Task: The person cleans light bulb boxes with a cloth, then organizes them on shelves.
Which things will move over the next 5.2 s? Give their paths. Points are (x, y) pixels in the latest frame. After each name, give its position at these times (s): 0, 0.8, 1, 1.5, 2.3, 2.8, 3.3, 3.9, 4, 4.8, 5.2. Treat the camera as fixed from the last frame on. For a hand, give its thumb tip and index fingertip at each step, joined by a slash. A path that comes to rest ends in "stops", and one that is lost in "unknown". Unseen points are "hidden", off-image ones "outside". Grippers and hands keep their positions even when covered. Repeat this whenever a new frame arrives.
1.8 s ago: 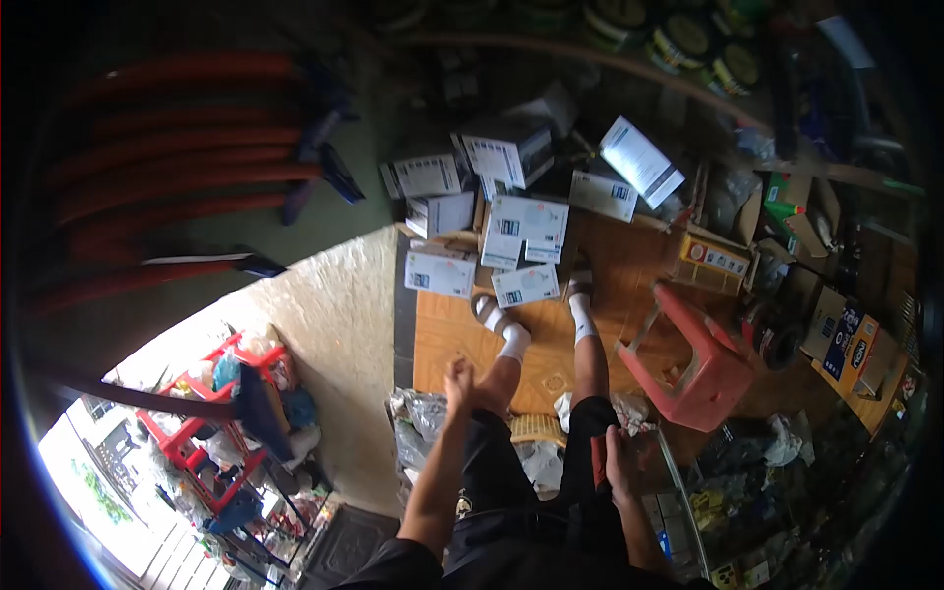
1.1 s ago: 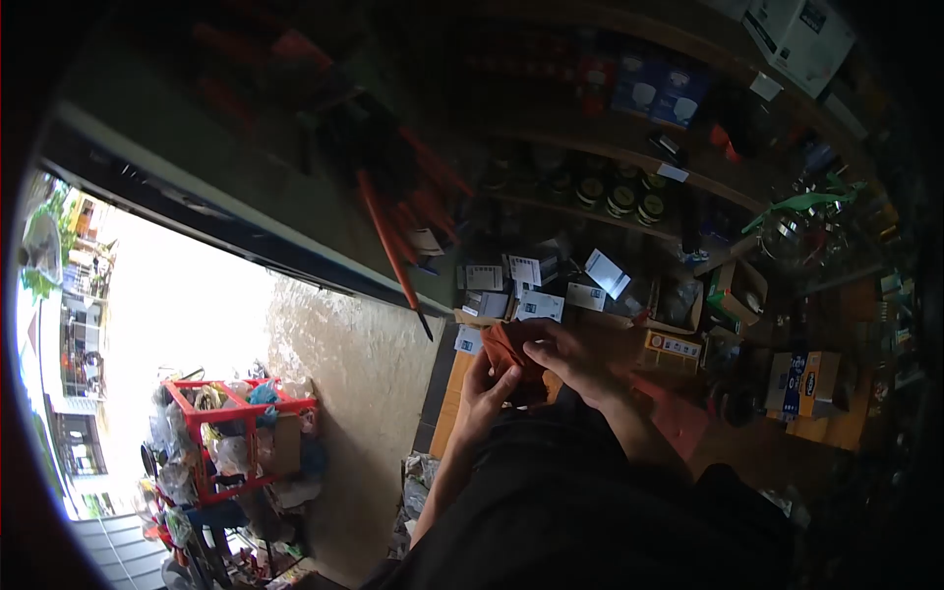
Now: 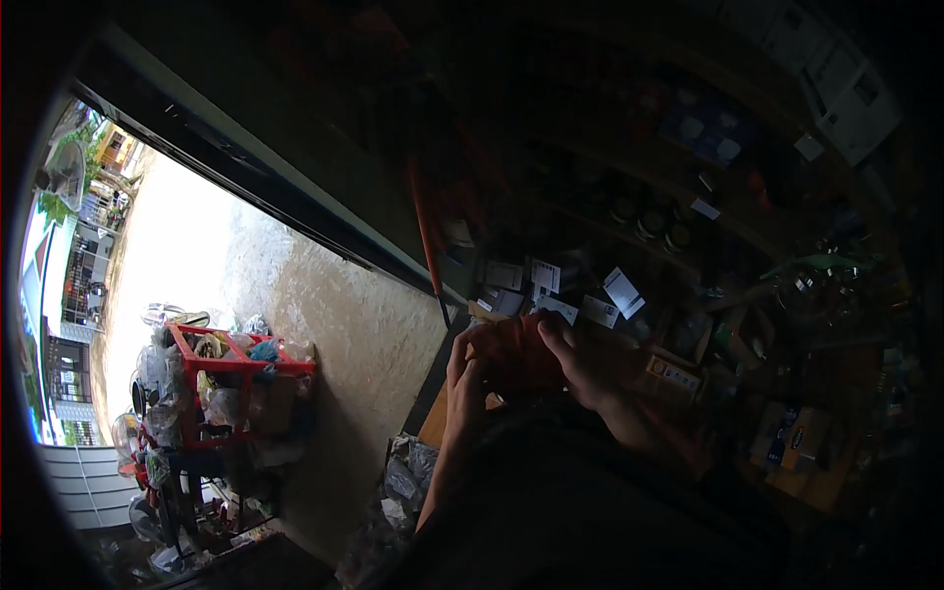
orange-red cleaning cloth: (519, 355) (541, 322) (547, 318) (557, 313) (533, 316) (530, 331) (519, 350) (571, 347) (598, 342) (691, 286) (702, 280)
left hand: (484, 355)/(490, 330) (506, 347)/(512, 320) (538, 343)/(527, 304) (571, 357)/(539, 303) (515, 348)/(493, 305) (513, 350)/(509, 328) (485, 342)/(489, 336) (566, 385)/(566, 343) (597, 361)/(595, 306) outside outside
right hand: (544, 323)/(530, 315) (566, 303)/(548, 302) (574, 300)/(547, 303) (586, 292)/(561, 290) (573, 293)/(552, 293) (549, 328)/(549, 294) (550, 324)/(537, 328) (595, 321)/(546, 312) (623, 322)/(577, 310) (707, 270)/(684, 249) (718, 263)/(694, 245)

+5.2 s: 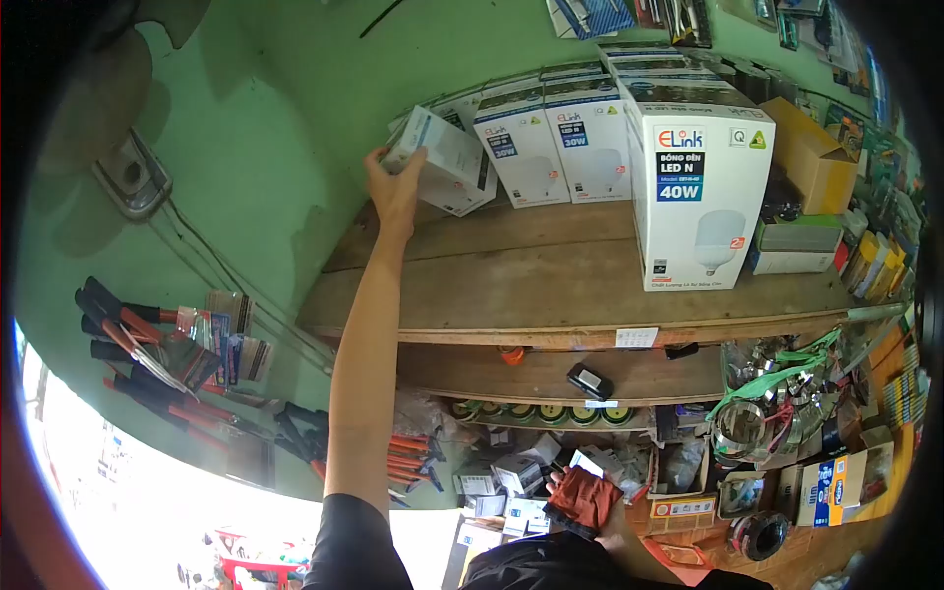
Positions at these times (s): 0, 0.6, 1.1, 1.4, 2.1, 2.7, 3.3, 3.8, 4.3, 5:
orange-red cleaning cloth: (583, 499) (529, 506) (420, 570) outside (403, 563) hidden hidden hidden hidden hidden
white 30W light bulb box: (443, 162) (403, 528) outside outside outside (497, 582) (505, 582) stops
left hand: (421, 150)/(384, 146) (360, 533)/(383, 508) outside/(379, 589) outside outside/(356, 580) outside outside outside outside outside
right hand: (605, 471)/(566, 469) (546, 482)/(522, 484) (437, 548)/(416, 546) outside/(349, 577) (417, 574)/(413, 557) (480, 561)/(475, 554) (501, 557)/(497, 550) (502, 546)/(497, 540) stops

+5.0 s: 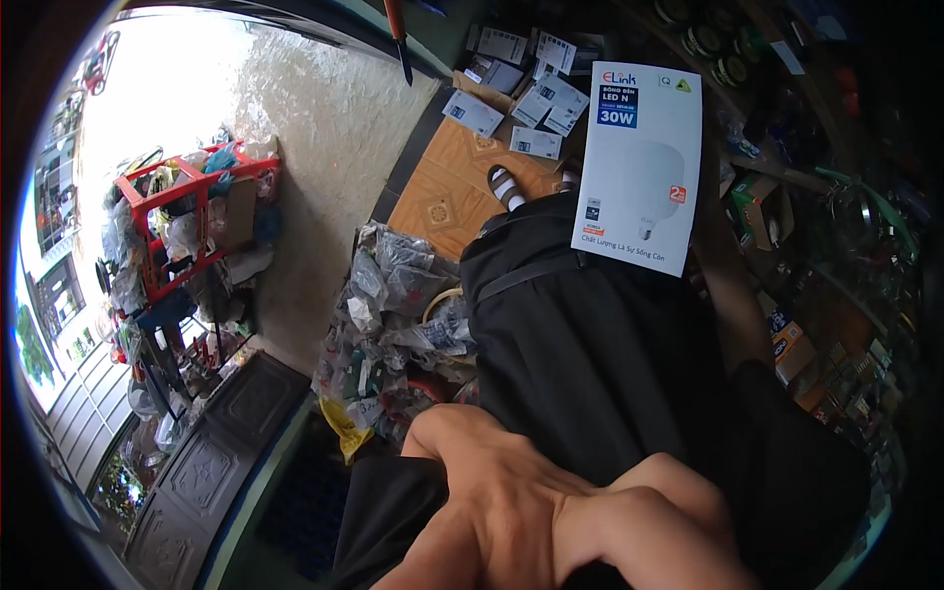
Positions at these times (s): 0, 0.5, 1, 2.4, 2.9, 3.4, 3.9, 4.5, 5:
white 30W light bulb box: (637, 168) (634, 169) (626, 168) (639, 168) (627, 168) (625, 164) (620, 152) (628, 142) (630, 137)
left hand: outside outside (370, 475)/(386, 470) outside outside outside unknown
right hand: (690, 107)/(645, 96) (690, 107)/(643, 97) (691, 120)/(642, 107) (691, 134)/(648, 121) (701, 113)/(650, 97) (706, 110)/(652, 95) (702, 111)/(657, 86) (646, 167)/(719, 106) (702, 171)/(731, 120)

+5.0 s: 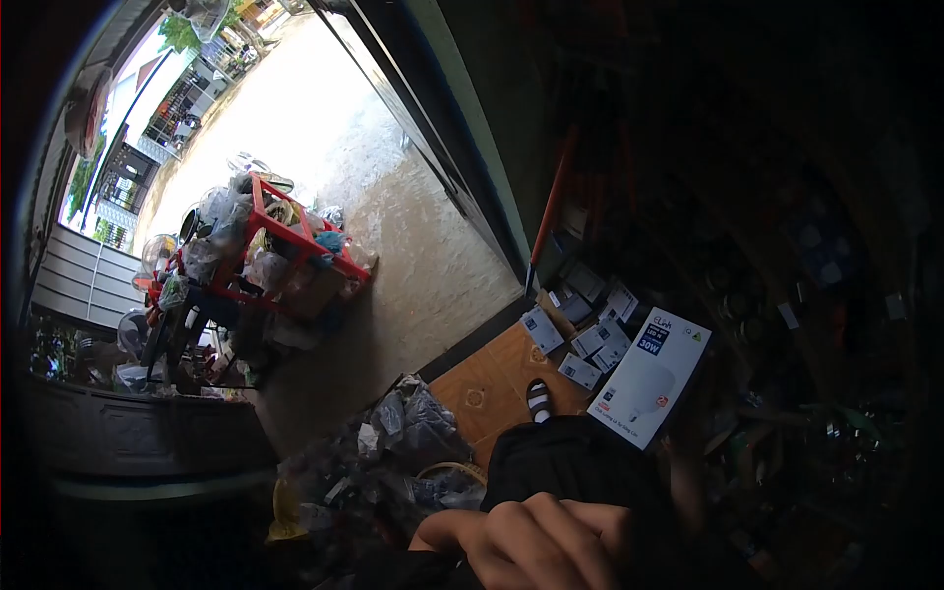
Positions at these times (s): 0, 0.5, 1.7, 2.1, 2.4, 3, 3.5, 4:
orange-red cleaning cloth: hidden hidden (567, 342) (605, 336) (665, 341) (560, 372) (531, 385) (574, 338)
white 30W light bulb box: (651, 378) (643, 378) (546, 406) (547, 405) (552, 398) (550, 395) (536, 381) (555, 408)
left hand: outside (588, 534)/(598, 549) (506, 367)/(530, 339) (493, 379)/(503, 336) (491, 372)/(518, 340) (503, 354)/(533, 341) (484, 349)/(521, 337) (510, 356)/(547, 352)
right hand: (688, 403)/(718, 370) (717, 372)/(698, 353) (577, 387)/(557, 340) (628, 361)/(627, 319) (686, 347)/(657, 306) (552, 437)/(537, 381) (538, 439)/(519, 385) (584, 379)/(576, 320)

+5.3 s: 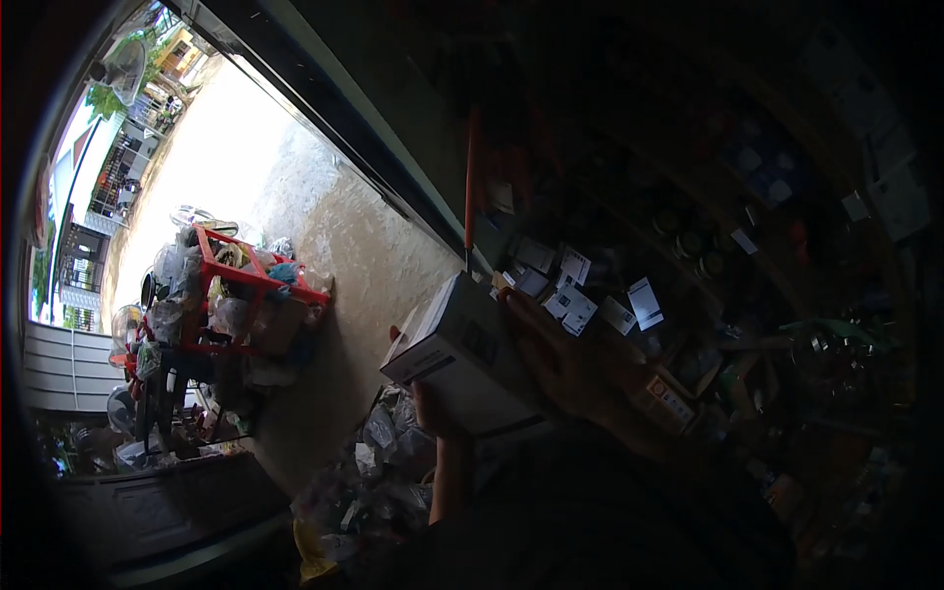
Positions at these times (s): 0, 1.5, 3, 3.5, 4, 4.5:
orange-red cleaning cloth: (519, 327) (609, 379) (544, 302) (506, 366) (549, 303) (547, 292)
white 30W light bulb box: (469, 358) (500, 347) (515, 384) (506, 350) (517, 383) (519, 393)
left hand: (409, 382)/(395, 333) (454, 352)/(474, 330) (456, 351)/(474, 314) (433, 342)/(474, 326) (459, 361)/(473, 324) (448, 355)/(482, 330)
right hand: (526, 340)/(514, 301) (603, 330)/(576, 316) (552, 325)/(554, 282) (516, 410)/(489, 370) (549, 322)/(553, 281) (549, 319)/(552, 276)

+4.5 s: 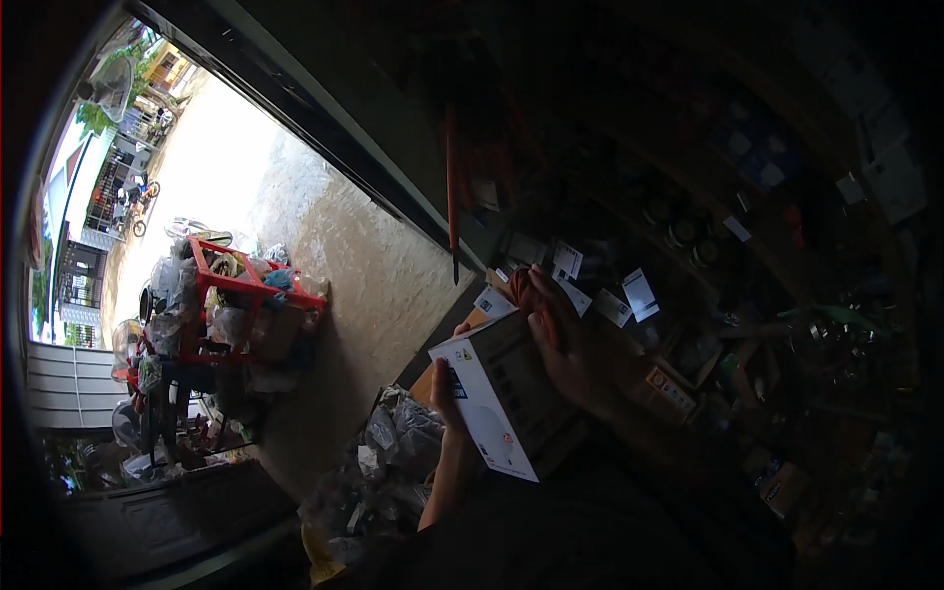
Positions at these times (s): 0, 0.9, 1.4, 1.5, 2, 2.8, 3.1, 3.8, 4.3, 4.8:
orange-red cleaning cloth: (525, 292) (479, 366) (522, 354) (543, 304) (521, 345) (563, 351) (575, 352) (518, 348) (554, 313) (551, 291)
white 30W light bulb box: (504, 394) (487, 364) (488, 363) (513, 382) (479, 346) (488, 337) (449, 333) (488, 333) (516, 381) (533, 383)
left hand: (431, 358)/(465, 332) (425, 332)/(464, 323) (417, 332)/(451, 316) (427, 339)/(460, 323) (417, 325)/(451, 306) (428, 351)/(426, 311) (375, 340)/(396, 300) (437, 312)/(474, 300) (462, 341)/(494, 319) (481, 342)/(510, 328)
right hand: (528, 320)/(530, 275) (511, 402)/(475, 364) (542, 375)/(519, 332) (550, 343)/(534, 292) (549, 372)/(526, 334) (537, 369)/(538, 312) (591, 335)/(571, 317) (527, 392)/(520, 335) (546, 336)/(539, 286) (564, 332)/(544, 273)

